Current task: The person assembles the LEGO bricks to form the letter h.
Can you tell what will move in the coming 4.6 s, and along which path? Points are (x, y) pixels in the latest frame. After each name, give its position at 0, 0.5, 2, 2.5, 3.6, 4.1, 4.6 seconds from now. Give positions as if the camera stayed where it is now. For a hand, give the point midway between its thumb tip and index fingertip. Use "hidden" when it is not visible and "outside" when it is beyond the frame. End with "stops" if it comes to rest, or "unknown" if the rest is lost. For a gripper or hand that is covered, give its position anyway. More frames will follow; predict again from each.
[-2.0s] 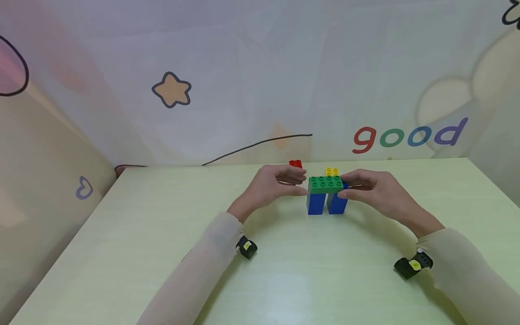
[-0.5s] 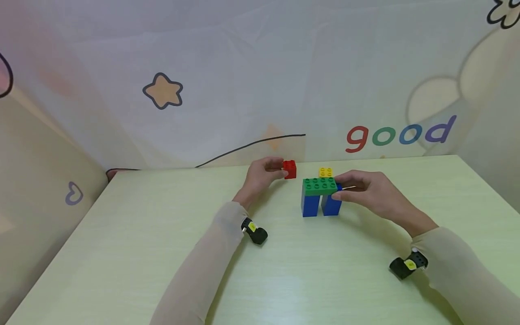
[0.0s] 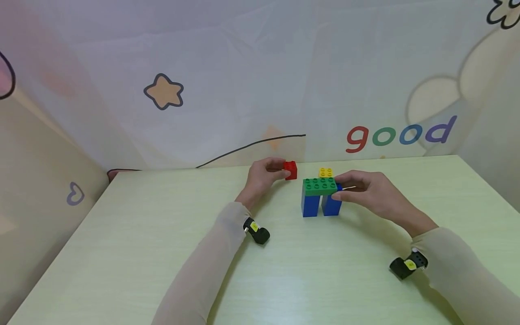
red LEGO brick: (290, 170) (288, 166) (310, 170) (313, 173) stops
left hand: (288, 167) (286, 163) (303, 167) (306, 169) stops

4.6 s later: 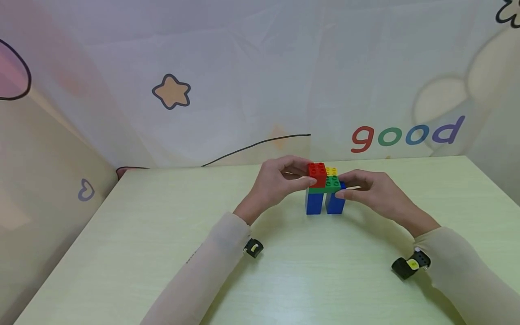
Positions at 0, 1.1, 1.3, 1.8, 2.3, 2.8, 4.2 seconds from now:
right hand: (334, 185) (336, 180) (343, 167) (339, 165) (333, 169) (333, 170) (341, 160)

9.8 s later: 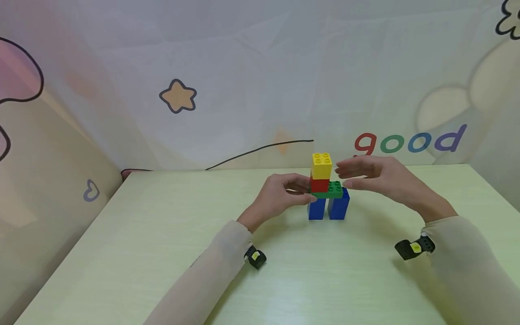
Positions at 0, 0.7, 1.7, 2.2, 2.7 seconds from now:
green flat LEGO brick: (330, 192) (326, 190) (308, 180) (306, 183) (304, 186)
red LEGO brick: (320, 185) (317, 183) (300, 168) (299, 171) (297, 176)
yellow LEGO brick: (322, 166) (318, 164) (299, 151) (298, 158) (295, 163)
blue LEGO column: (317, 209) (314, 207) (303, 203) (300, 204) (299, 206)
blue LEGO column: (339, 207) (335, 204) (324, 202) (322, 204) (320, 206)
left hand: (313, 189) (310, 189) (297, 180) (295, 183) (295, 187)
right hand: (338, 173) (337, 190) (325, 183) (321, 190) (319, 191)

